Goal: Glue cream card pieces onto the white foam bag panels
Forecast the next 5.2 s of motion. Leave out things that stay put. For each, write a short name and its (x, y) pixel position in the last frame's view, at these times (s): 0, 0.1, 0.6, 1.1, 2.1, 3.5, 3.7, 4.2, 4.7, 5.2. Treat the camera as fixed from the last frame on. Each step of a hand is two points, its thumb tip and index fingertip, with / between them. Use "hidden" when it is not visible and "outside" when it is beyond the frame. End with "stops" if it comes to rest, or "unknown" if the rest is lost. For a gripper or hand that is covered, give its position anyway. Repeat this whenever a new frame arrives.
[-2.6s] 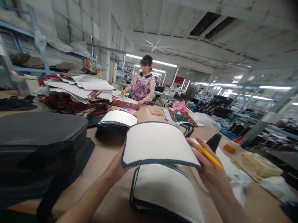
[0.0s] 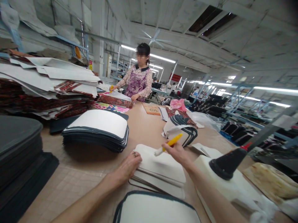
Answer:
yellow-handled glue brush: (169, 144) (158, 145) (175, 144) (193, 146) (168, 205) (176, 171) (177, 170) outside outside outside
cream card piece: (161, 164) (161, 164) (161, 164) (161, 164) (161, 164) (159, 163) (160, 160) (181, 199) outside outside
left hand: (139, 165)/(142, 169) (138, 164)/(139, 170) (138, 162)/(139, 169) (138, 165)/(141, 169) outside (142, 167)/(140, 167) (142, 156)/(144, 159) (136, 153)/(141, 143) outside/(136, 205) outside/(134, 206)
right hand: (164, 145)/(164, 149) (153, 146)/(153, 150) (169, 146)/(170, 150) (185, 146)/(185, 150) (160, 210)/(161, 217) (172, 176)/(166, 166) (174, 175)/(168, 162) (248, 204)/(245, 175) outside/(229, 219) outside/(221, 222)

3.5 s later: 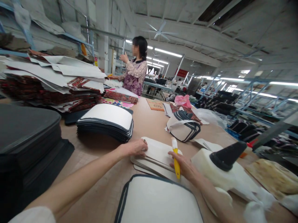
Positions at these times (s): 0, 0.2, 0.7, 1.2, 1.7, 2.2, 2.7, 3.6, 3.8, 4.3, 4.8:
yellow-handled glue brush: (176, 160) (177, 159) (275, 202) outside outside outside outside outside outside outside outside
white foam panel with dark border: (161, 201) (161, 201) (161, 201) (161, 201) (161, 201) (161, 201) (161, 201) (161, 201) (161, 201) outside outside
cream card piece: (161, 152) (161, 150) (176, 174) (175, 220) (171, 222) outside (165, 216) (163, 214) (162, 216) (170, 222) outside
left hand: (145, 155)/(143, 155) (145, 146)/(146, 148) (140, 137)/(144, 130) (135, 209)/(139, 182) (130, 206)/(137, 184) (128, 215)/(135, 191) (130, 204)/(135, 189) (150, 181)/(153, 171) (184, 198)/(177, 180) (187, 200)/(185, 186) (203, 215)/(196, 191)
right hand: (172, 164)/(167, 156) (174, 163)/(169, 152) (235, 182)/(237, 161) (222, 218)/(220, 198) (212, 219)/(213, 202) (210, 217)/(213, 199) (210, 216)/(212, 202) (202, 214)/(203, 201) (196, 213)/(201, 199) (200, 218)/(212, 196) outside/(231, 201)

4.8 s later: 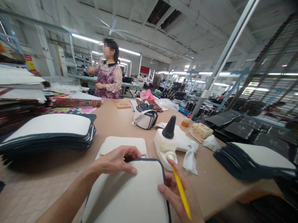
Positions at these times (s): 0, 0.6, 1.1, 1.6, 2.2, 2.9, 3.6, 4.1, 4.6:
yellow-handled glue brush: (180, 188) (187, 176) hidden hidden (178, 171) (107, 217) (165, 195) (157, 201) (166, 204)
white foam panel with dark border: (129, 195) (137, 192) (102, 214) (115, 217) (134, 198) (124, 205) (125, 197) (124, 203) (124, 203)
cream card piece: (129, 195) (138, 190) (112, 206) (122, 209) (137, 193) (127, 200) (126, 194) (126, 199) (126, 199)
left hand: (139, 175)/(140, 162) (90, 185)/(104, 176) (90, 204)/(109, 171) (92, 208)/(110, 187) outside/(109, 199) (100, 214)/(110, 195) (102, 205)/(108, 193) (106, 188)/(116, 176) (126, 220)/(138, 198)
right hand: (162, 183)/(167, 158) (175, 174)/(178, 160) unknown

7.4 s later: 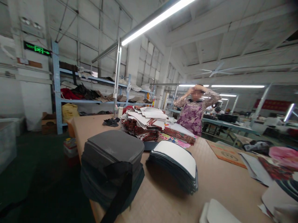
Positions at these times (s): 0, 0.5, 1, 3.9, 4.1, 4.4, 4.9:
yellow-handled glue brush: hidden hidden hidden (210, 157) (246, 155) hidden hidden
white foam panel with dark border: (175, 156) (175, 156) (175, 156) (176, 146) (188, 141) outside outside

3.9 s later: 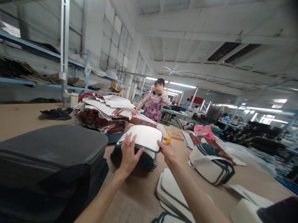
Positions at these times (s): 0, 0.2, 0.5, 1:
yellow-handled glue brush: (168, 141) (192, 136) outside outside
white foam panel with dark border: (142, 137) (154, 131) (194, 194) outside
left hand: (142, 147)/(137, 136) (115, 138)/(118, 133) (153, 174)/(154, 161) outside
right hand: (159, 137)/(161, 136) (176, 132)/(177, 127) (246, 210)/(238, 193) outside

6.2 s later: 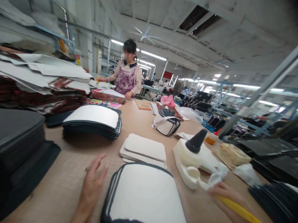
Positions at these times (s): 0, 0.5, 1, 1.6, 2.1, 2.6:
yellow-handled glue brush: (233, 206) (177, 136) (147, 143) (141, 129) (152, 135) (145, 135)
cream card piece: (145, 147) (145, 147) (140, 151) (144, 152) stops
left hand: (107, 163)/(105, 154) (131, 157)/(136, 147) (130, 162)/(135, 152) (133, 159)/(133, 159) (132, 158)/(134, 158) (124, 147)/(128, 148)
right hand: (211, 196)/(208, 195) (166, 132)/(163, 130) (144, 141)/(142, 140) (134, 128)/(136, 132) (148, 137)/(149, 139) (139, 135)/(140, 139)

